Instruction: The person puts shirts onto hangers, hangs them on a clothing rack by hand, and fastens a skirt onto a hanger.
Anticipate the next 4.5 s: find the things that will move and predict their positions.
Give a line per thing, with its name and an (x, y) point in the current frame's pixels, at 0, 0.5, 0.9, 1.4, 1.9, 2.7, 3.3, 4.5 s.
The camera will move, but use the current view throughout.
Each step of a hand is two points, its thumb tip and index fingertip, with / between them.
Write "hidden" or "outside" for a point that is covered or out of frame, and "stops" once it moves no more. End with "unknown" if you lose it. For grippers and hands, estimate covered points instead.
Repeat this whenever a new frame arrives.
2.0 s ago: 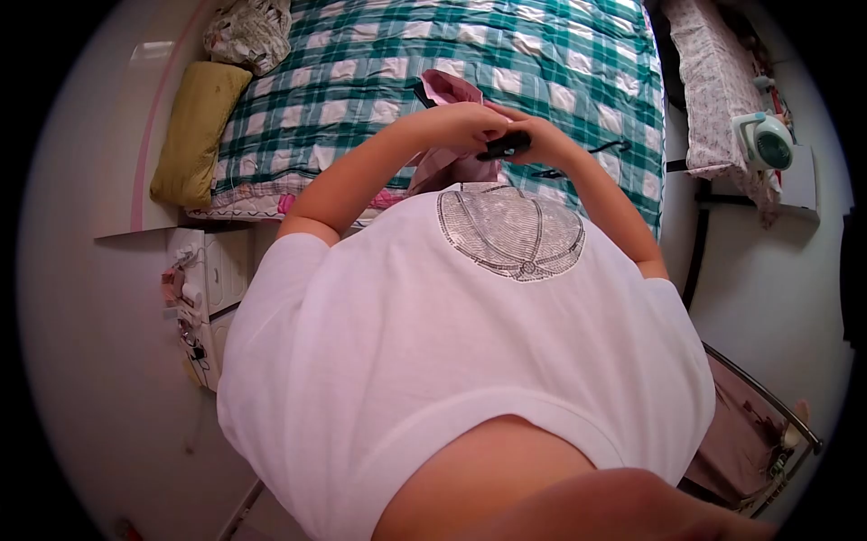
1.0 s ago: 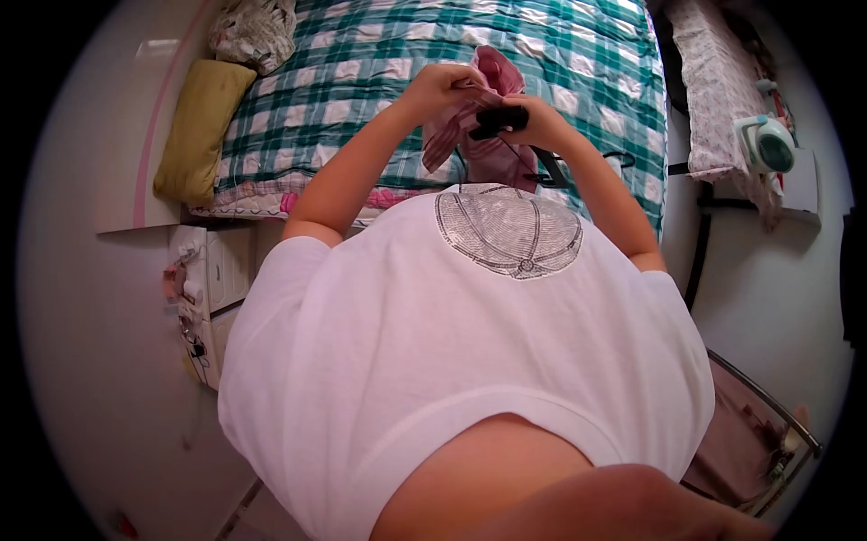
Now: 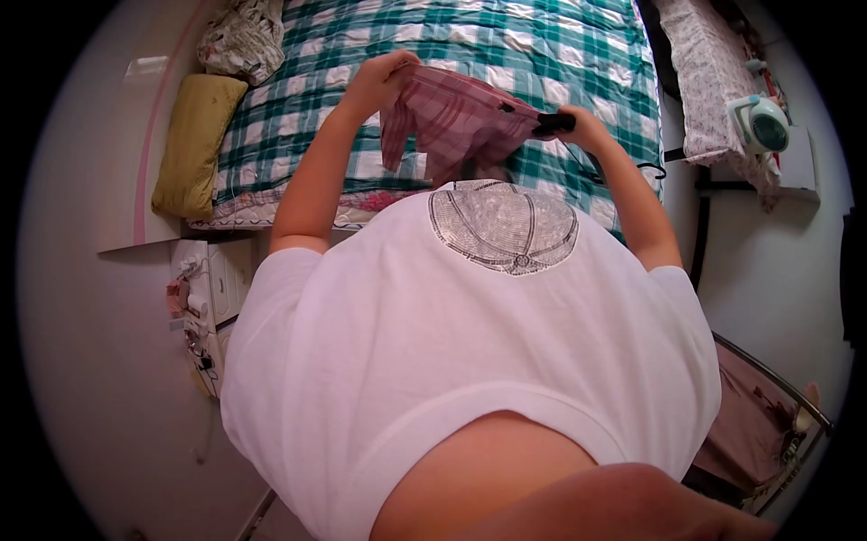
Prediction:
pink plaid skirt: (461, 124) (480, 134) (482, 141) (483, 146) (479, 145) (470, 133) (436, 114) (473, 115)
black clip hanger: (566, 134) (564, 121) (553, 115) (545, 114) (544, 111) (509, 93) (485, 76) (479, 52)
left hand: (412, 69)/(418, 65) (458, 92)/(467, 83) (471, 96)/(473, 87) (485, 100)/(485, 97) (498, 104)/(497, 92) (468, 94)/(474, 79) (410, 69)/(415, 52) (370, 59)/(371, 50)
right hand: (559, 135)/(559, 120) (550, 114)/(556, 90) (529, 105)/(535, 77) (521, 109)/(524, 81) (520, 101)/(522, 70) (550, 131)/(550, 123) (546, 109)/(536, 86) (577, 112)/(576, 103)

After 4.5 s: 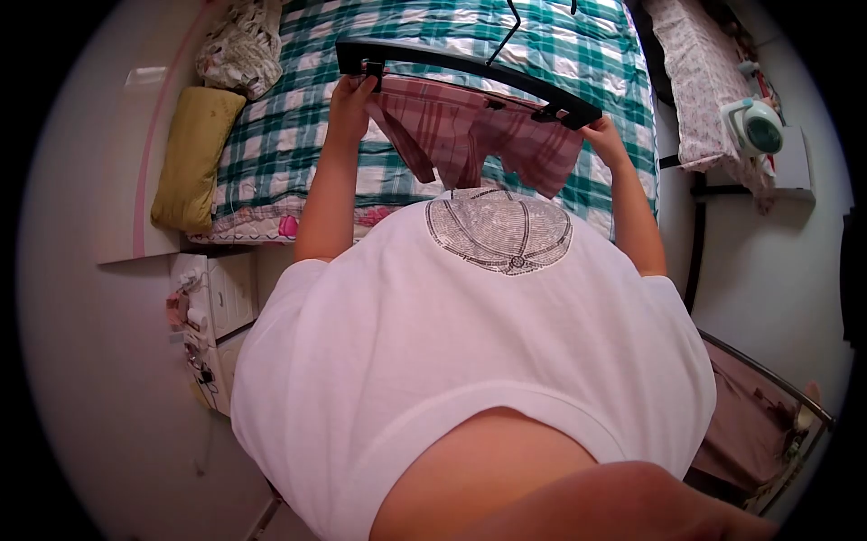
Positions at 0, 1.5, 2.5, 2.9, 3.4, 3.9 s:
pink plaid skirt: (471, 133) (465, 138) (485, 141) (485, 145) (499, 139) (509, 152)
black clip hanger: (477, 69) (477, 66) (481, 81) (482, 84) (490, 82) (478, 125)
left hand: (370, 77)/(370, 68) (373, 83)/(374, 75) (398, 114)/(404, 110) (405, 112)/(409, 105) (413, 119)/(410, 116) (499, 110)/(504, 107)
right hand: (573, 126)/(573, 117) (544, 129)/(543, 118) (545, 105)/(542, 104) (558, 106)/(549, 115) (557, 98)/(552, 98) (514, 118)/(511, 114)

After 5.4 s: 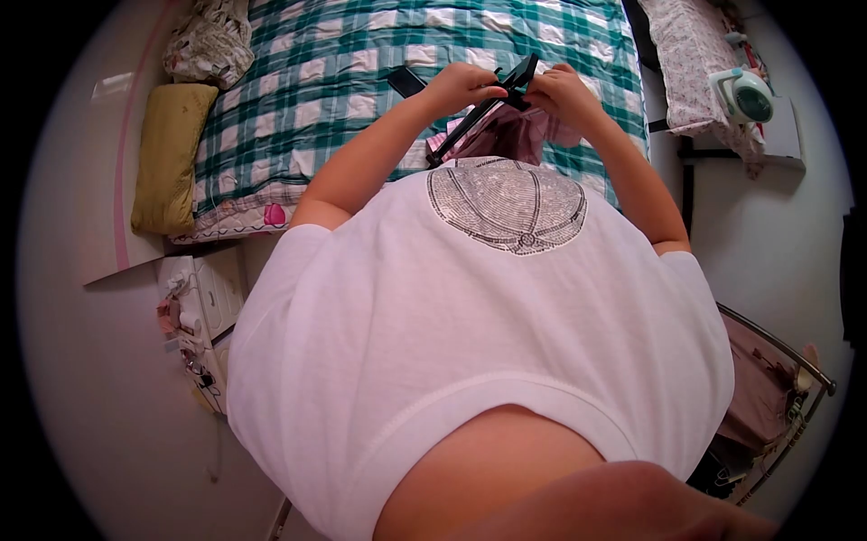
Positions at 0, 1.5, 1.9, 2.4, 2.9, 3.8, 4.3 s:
pink plaid skirt: (507, 134) (495, 113) (498, 109) (479, 97) (465, 100) (457, 117) (469, 122)
black clip hanger: (485, 108) (486, 53) (506, 53) (488, 27) (494, 44) (537, 90) (547, 97)
left hand: (505, 95)/(486, 92) (411, 73)/(369, 51) (397, 49)/(404, 48) (364, 23)/(375, 23) (403, 29)/(405, 30) (456, 63)/(458, 54) (460, 58)/(462, 56)
right hand: (528, 98)/(531, 92) (589, 67)/(586, 56) (616, 79)/(614, 65) (583, 90)/(579, 79) (571, 88)/(588, 74) (482, 67)/(485, 50) (489, 64)/(499, 57)

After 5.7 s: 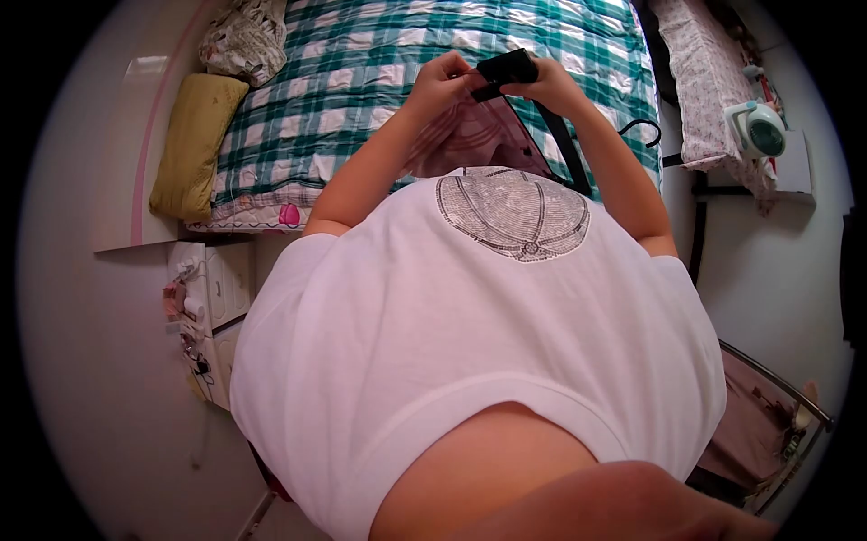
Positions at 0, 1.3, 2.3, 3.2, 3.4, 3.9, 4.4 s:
pink plaid skirt: (470, 137) (466, 132) (477, 133) (497, 125) (500, 128) (529, 150) (515, 152)
black clip hanger: (549, 115) (507, 77) (493, 63) (515, 53) (514, 53) (493, 89) (472, 99)
left hand: (478, 76)/(472, 75) (420, 54)/(419, 54) (380, 62)/(389, 61) (390, 47)/(395, 40) (399, 50)/(397, 40) (480, 89)/(454, 83) (522, 107)/(524, 87)
right hand: (503, 90)/(512, 82) (595, 108)/(595, 100) (567, 116)/(573, 98) (600, 118)/(602, 103) (598, 113)/(602, 104) (555, 111)/(558, 105) (526, 114)/(540, 91)

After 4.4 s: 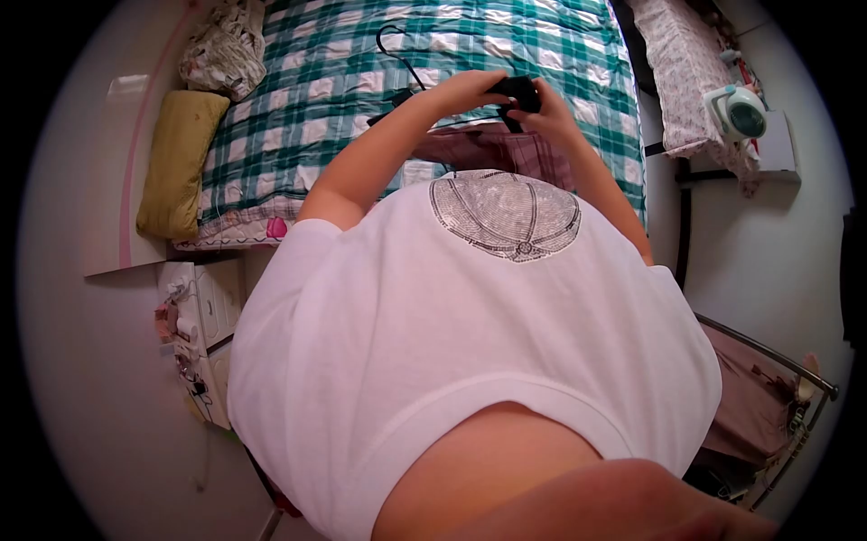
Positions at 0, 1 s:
left hand: (503, 105)/(504, 86) (490, 121)/(481, 113)
right hand: (508, 112)/(520, 89) (530, 120)/(525, 117)

